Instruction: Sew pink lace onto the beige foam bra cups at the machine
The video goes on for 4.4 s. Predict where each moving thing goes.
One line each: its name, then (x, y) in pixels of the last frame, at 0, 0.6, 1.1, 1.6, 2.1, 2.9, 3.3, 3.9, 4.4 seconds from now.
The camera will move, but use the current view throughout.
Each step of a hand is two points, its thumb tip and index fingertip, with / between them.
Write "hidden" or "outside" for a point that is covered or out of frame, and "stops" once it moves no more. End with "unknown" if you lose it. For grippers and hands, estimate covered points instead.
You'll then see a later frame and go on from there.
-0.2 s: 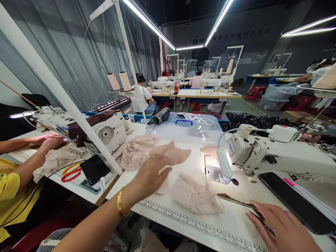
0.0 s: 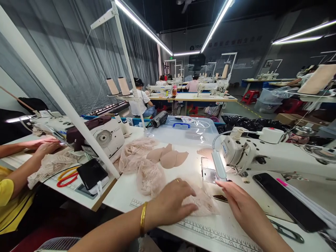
pink lace piece: (201, 199) (193, 207) (195, 208) (193, 204) (193, 216) (207, 188) (208, 187) (213, 186) (212, 181)
beige foam bra cup: hidden (156, 153) (162, 152) (169, 149) (198, 208) (212, 183) (214, 183) stops
left hand: (197, 210)/(196, 199) (184, 193)/(182, 189) (161, 158)/(161, 155) (166, 149)/(168, 152) (213, 211)/(212, 195) (203, 185)/(202, 186) (205, 185)/(204, 187) (209, 186)/(207, 187) (209, 182)/(207, 184)
right hand: (225, 194)/(214, 184) (213, 187)/(205, 192) (214, 188)/(211, 194) (220, 183)/(211, 187) (218, 201)/(212, 196) (226, 188)/(213, 186) (229, 190)/(216, 190) (227, 190)/(218, 190) (226, 185)/(224, 191)

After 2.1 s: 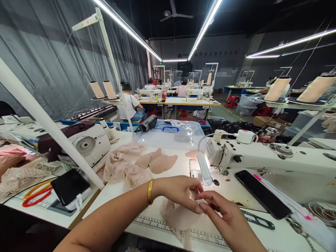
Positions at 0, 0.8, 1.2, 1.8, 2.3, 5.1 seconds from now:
pink lace piece: (180, 221) (194, 191) (195, 190) (200, 188) (199, 183) (203, 210)
beige foam bra cup: (184, 212) (199, 185) (200, 185) (203, 186) (203, 184) (205, 212)
left hand: (199, 214)/(199, 197) (192, 189)/(190, 189) (193, 189)/(192, 190) (197, 188)/(195, 190) (197, 184)/(195, 187) (202, 231)/(202, 221)
right hand: (203, 202)/(199, 198) (212, 189)/(200, 188) (215, 191)/(203, 192) (213, 191)/(205, 192) (212, 186)/(211, 192) (212, 212)/(204, 198)

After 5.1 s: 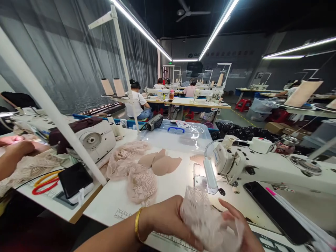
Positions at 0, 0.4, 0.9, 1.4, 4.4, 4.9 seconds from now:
pink lace piece: (207, 223) (205, 214) (206, 210) (206, 209) (202, 177) (202, 176)
beige foam bra cup: (210, 228) (210, 201) (212, 196) (209, 195) (211, 190) (212, 189)
left hand: (205, 248)/(206, 235) (199, 211)/(196, 213) (199, 206)/(197, 208) (199, 205)/(197, 207) (197, 189)/(199, 193) (199, 190)/(202, 194)
right hand: (216, 224)/(209, 207) (219, 198)/(210, 198) (220, 196)/(209, 188) (221, 197)/(212, 191) (227, 198)/(212, 186) (227, 197)/(213, 185)

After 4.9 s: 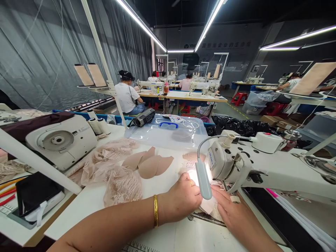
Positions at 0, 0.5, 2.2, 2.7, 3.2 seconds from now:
pink lace piece: (194, 182) (193, 179) (183, 169) (172, 179) (172, 179)
pink lace piece: (123, 186) (123, 186) (123, 186) (119, 207) (113, 236)
beige foam bra cup: (206, 197) (207, 195) (194, 173) (187, 183) (187, 183)
right hand: (222, 202)/(207, 188) (222, 201)/(223, 212) (220, 205)/(209, 201) unknown

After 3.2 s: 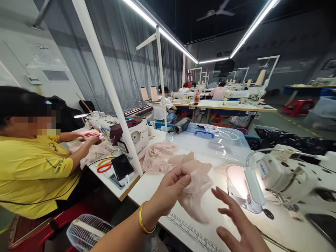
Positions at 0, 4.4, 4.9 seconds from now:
beige foam bra cup: (179, 160) (188, 152) (174, 153)
left hand: (191, 175)/(189, 180) (186, 150)/(186, 151) (201, 174)/(201, 166)

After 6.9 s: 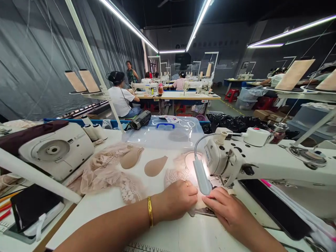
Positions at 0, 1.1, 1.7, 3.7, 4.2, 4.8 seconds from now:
pink lace piece: (181, 183) (182, 170) (181, 168) (191, 245) (197, 238) (200, 233)
beige foam bra cup: (200, 198) (200, 194) (197, 189) (194, 249) (199, 243) (202, 220)
left hand: (189, 200)/(188, 205) (197, 192)/(189, 193) (192, 184)/(191, 188) (185, 227)/(190, 216) (197, 218)/(197, 209) (188, 239)/(189, 244)
right hand: (217, 204)/(203, 201) (216, 197)/(214, 206) (214, 198)/(210, 201) unknown

